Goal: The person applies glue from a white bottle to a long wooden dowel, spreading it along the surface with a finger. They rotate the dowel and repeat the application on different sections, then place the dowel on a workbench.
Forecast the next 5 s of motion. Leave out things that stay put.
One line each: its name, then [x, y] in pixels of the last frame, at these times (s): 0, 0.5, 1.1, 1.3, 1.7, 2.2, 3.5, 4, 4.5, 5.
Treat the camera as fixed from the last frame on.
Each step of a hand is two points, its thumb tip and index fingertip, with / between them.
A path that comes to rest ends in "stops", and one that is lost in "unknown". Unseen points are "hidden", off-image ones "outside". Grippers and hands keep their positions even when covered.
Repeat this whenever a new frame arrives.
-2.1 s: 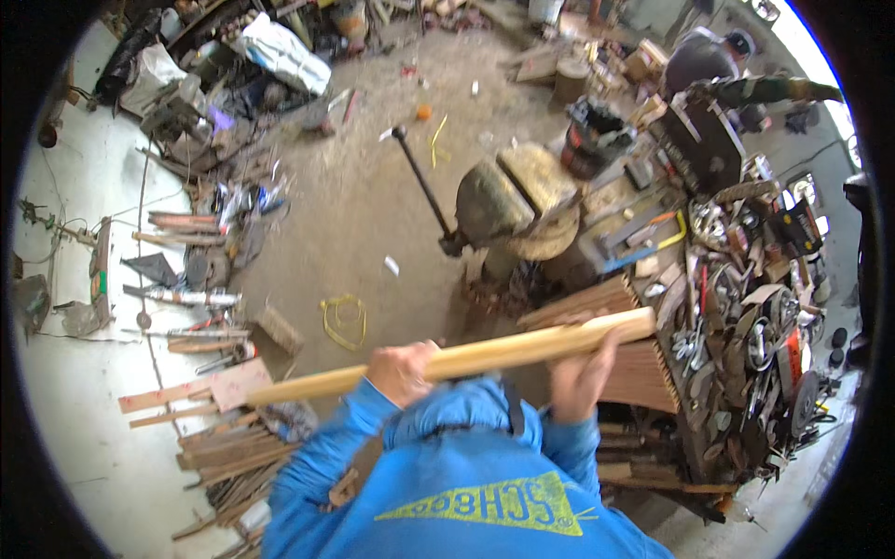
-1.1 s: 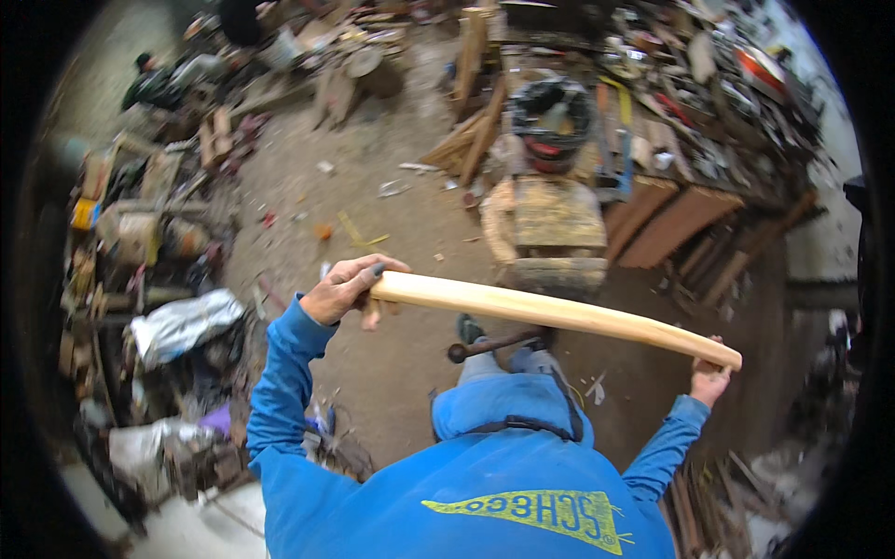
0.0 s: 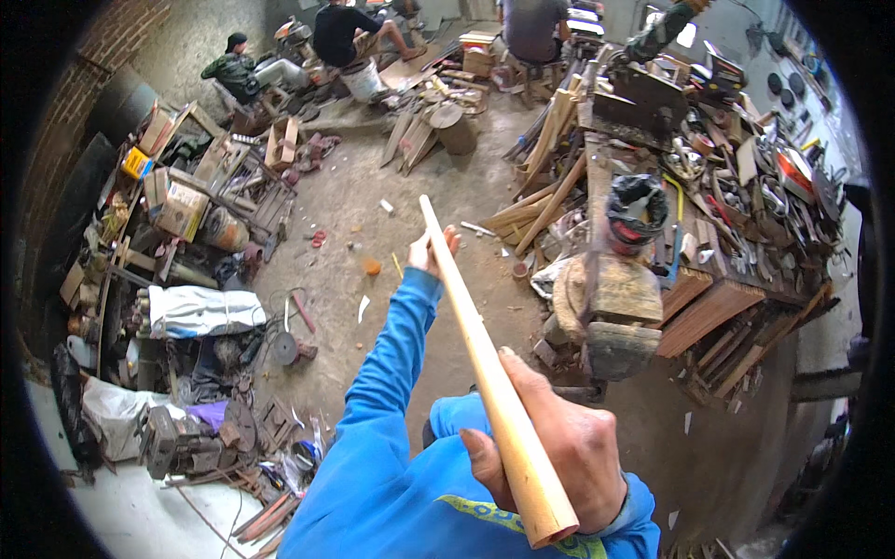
long wooden dowel: [468, 321] [456, 300] [622, 303] [616, 313] [599, 314] stops
dark metal vise handle: [562, 393] [562, 393] [562, 393] [562, 393] [562, 393] [550, 384] [594, 400] [615, 396] [590, 412] [565, 410]
left hand: [423, 229]/[440, 226] [431, 212]/[451, 211] [527, 322]/[545, 287] [534, 299]/[553, 262] [553, 312]/[554, 296] [546, 315]/[550, 302] [557, 313]/[550, 305] [545, 318]/[545, 305] stops
right hand: [461, 430]/[504, 356] [433, 358]/[488, 301] [770, 335]/[746, 327] [758, 361]/[739, 352] [737, 328]/[720, 326] [519, 371]/[523, 357] [585, 394]/[599, 395] [612, 391]/[622, 396] [581, 408]/[577, 397] [568, 405]/[542, 391]

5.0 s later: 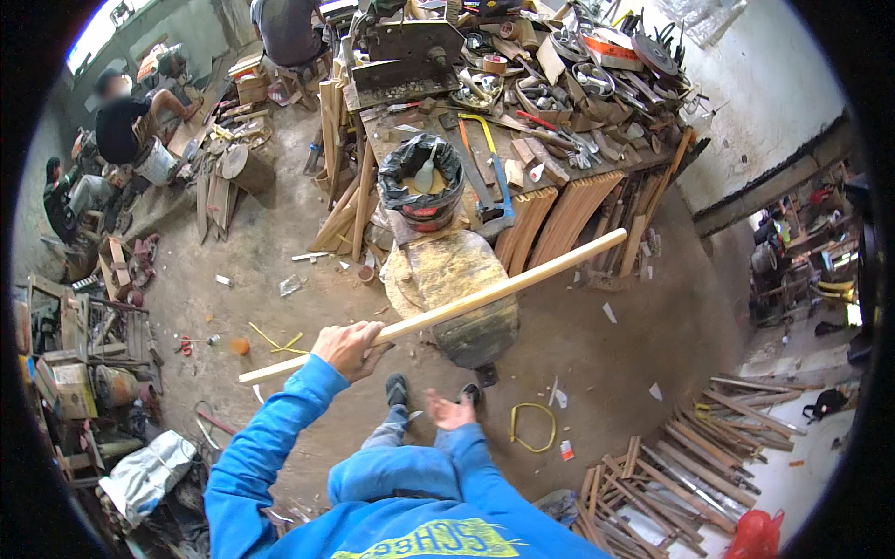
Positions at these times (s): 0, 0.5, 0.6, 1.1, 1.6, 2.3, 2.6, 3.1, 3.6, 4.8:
long wooden dowel: [438, 314] [445, 311] [444, 312] [451, 309] [444, 315] [441, 316] [442, 315] [439, 314] [421, 323] [428, 324]
dark metal vise handle: [477, 389] [483, 377] [482, 378] [470, 386] [498, 382] [499, 388] [443, 384] [503, 365] [483, 378] [483, 378]
left hand: [382, 348]/[380, 331] [378, 347]/[378, 331] [378, 347]/[378, 331] [376, 349]/[376, 329] [378, 350]/[376, 334] [376, 352]/[376, 334] [378, 351]/[381, 330] [378, 347]/[382, 325] [258, 378]/[264, 375] [421, 463]/[415, 458]
right hand: [476, 384]/[443, 386] [484, 364]/[472, 358] [484, 366]/[470, 360] [478, 360]/[475, 357] [439, 381]/[430, 379] [481, 397]/[478, 383] [435, 387]/[429, 378] [513, 337]/[509, 332] [570, 248]/[566, 240] [441, 203]/[441, 205]

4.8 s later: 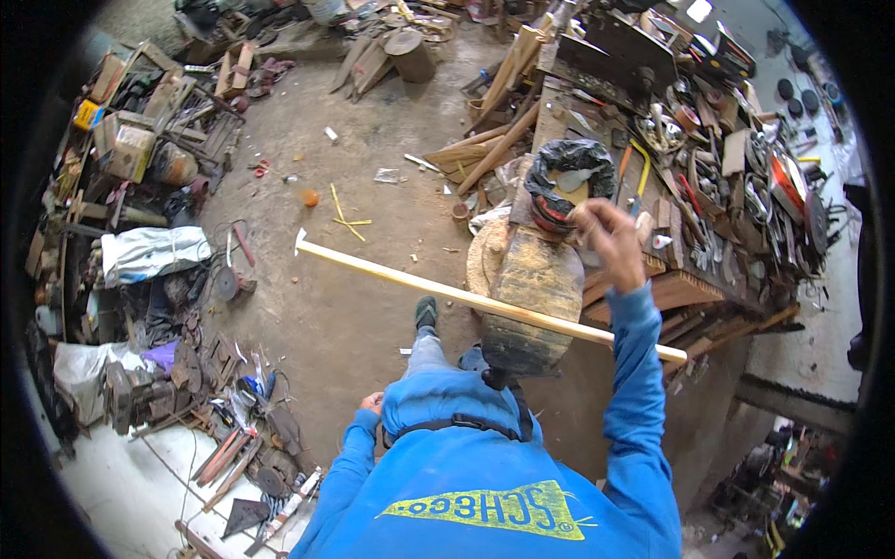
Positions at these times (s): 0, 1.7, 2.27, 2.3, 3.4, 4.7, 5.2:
small white glue bottle: [572, 179] [572, 179] [572, 179] [572, 179] [572, 179] [548, 184] [412, 287]
left hand: [388, 398]/[387, 391] [373, 374]/[372, 366] [367, 353]/[369, 347] [365, 349]/[367, 342] [395, 353]/[408, 345] [458, 287]/[461, 239] [438, 282]/[445, 265]
right hand: [574, 217]/[573, 217] [311, 249]/[316, 243] [320, 254]/[324, 250] [322, 254]/[326, 251] [539, 354]/[569, 332] [576, 174]/[569, 174] [596, 162]/[589, 157]

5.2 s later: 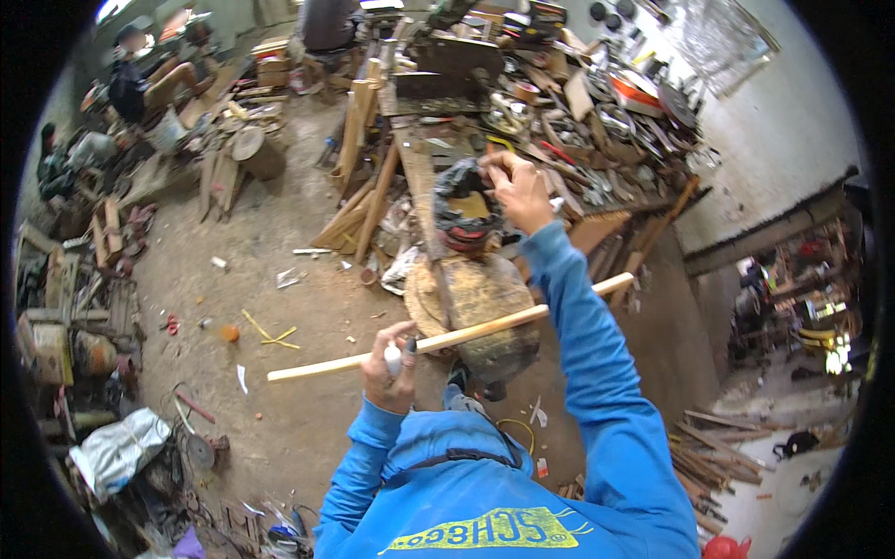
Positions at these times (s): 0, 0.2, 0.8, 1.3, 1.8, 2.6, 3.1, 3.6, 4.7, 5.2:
small white glue bottle: [393, 358] [396, 364] [364, 372] [379, 368] [370, 373] [326, 385] [311, 388] [293, 392] [243, 439] [194, 414]
left hand: [414, 341]/[411, 325] [408, 349]/[405, 333] [383, 357]/[382, 344] [403, 346]/[402, 340] [396, 353]/[396, 346] [342, 368]/[339, 355] [327, 370]/[326, 359] [312, 376]/[307, 362] [257, 418]/[247, 407] [196, 396]/[194, 386]
right hand: [483, 175]/[474, 174] [478, 207]/[476, 201] [558, 217]/[555, 218] [626, 282]/[624, 278] [620, 280]/[618, 276] [436, 351]/[431, 345] [560, 318]/[570, 287] [382, 408]/[373, 368] [567, 327]/[563, 334] [306, 406]/[286, 370]

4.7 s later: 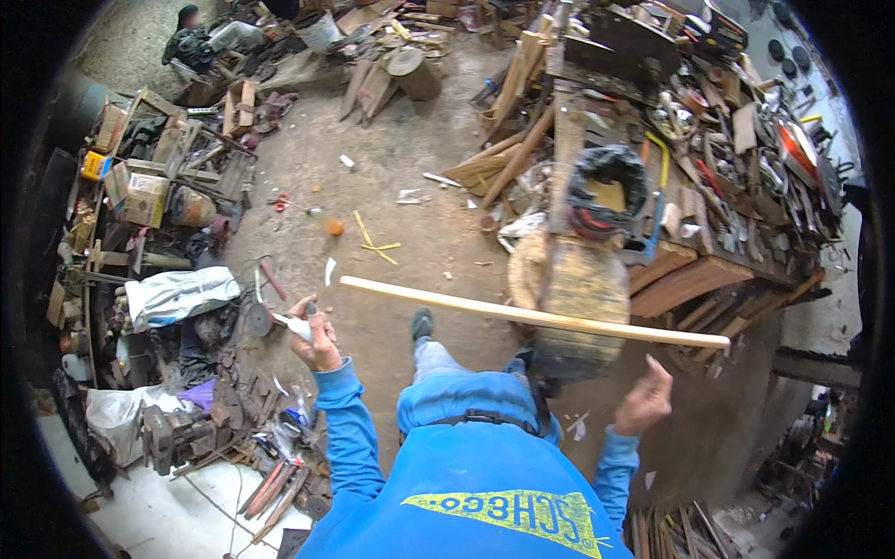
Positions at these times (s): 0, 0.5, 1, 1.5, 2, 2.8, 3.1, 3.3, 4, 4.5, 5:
small white glue bottle: [298, 327] [258, 285] [282, 277] [407, 332] [383, 336] [375, 333] [371, 329] [371, 329] [392, 333] [398, 335] [439, 343]
left hand: [320, 313]/[315, 301] [272, 273]/[273, 264] [301, 267]/[298, 256] [421, 338]/[439, 308] [373, 337]/[407, 323] [373, 337]/[384, 341] [356, 327]/[361, 327] [356, 331]/[361, 334] [365, 333]/[371, 337] stops
right hand: [651, 361]/[644, 366] [372, 322]/[367, 281] [605, 359]/[644, 336] [542, 366]/[553, 353] [374, 352]/[392, 335] [368, 334]/[389, 331] [365, 331]/[384, 329] [365, 331]/[384, 328] [385, 335]/[404, 333] [393, 336]/[410, 335] [433, 345]/[450, 346]

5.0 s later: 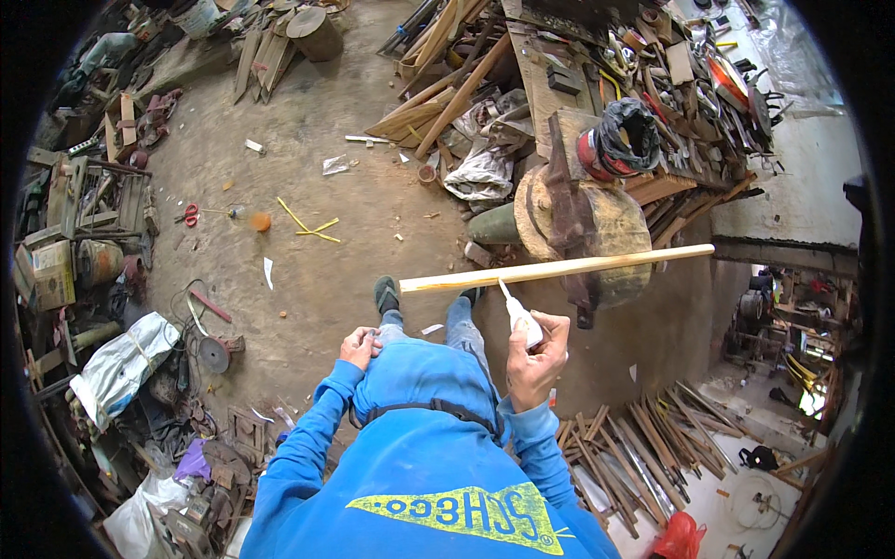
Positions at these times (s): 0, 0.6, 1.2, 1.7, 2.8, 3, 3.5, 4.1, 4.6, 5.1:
small white glue bottle: [523, 320] [564, 314] [559, 313] [587, 306] [643, 294] [649, 293] [670, 287] [691, 281] [706, 278] [726, 274]
left hand: [370, 332]/[377, 332] [385, 327]/[391, 328] [383, 328]/[389, 329] [391, 326]/[398, 327] [425, 316]/[430, 319] [435, 313]/[438, 317] [456, 309]/[458, 312] [461, 307]/[463, 311] [461, 310]/[463, 315] [440, 330]/[443, 331]
right hand: [520, 324]/[534, 319] [561, 315]/[573, 309] [556, 316]/[569, 310] [586, 308]/[595, 304] [642, 294]/[648, 292] [648, 294]/[654, 293] [669, 286]/[674, 287] [692, 280]/[695, 281] [706, 278]/[711, 278] [725, 271]/[728, 275]

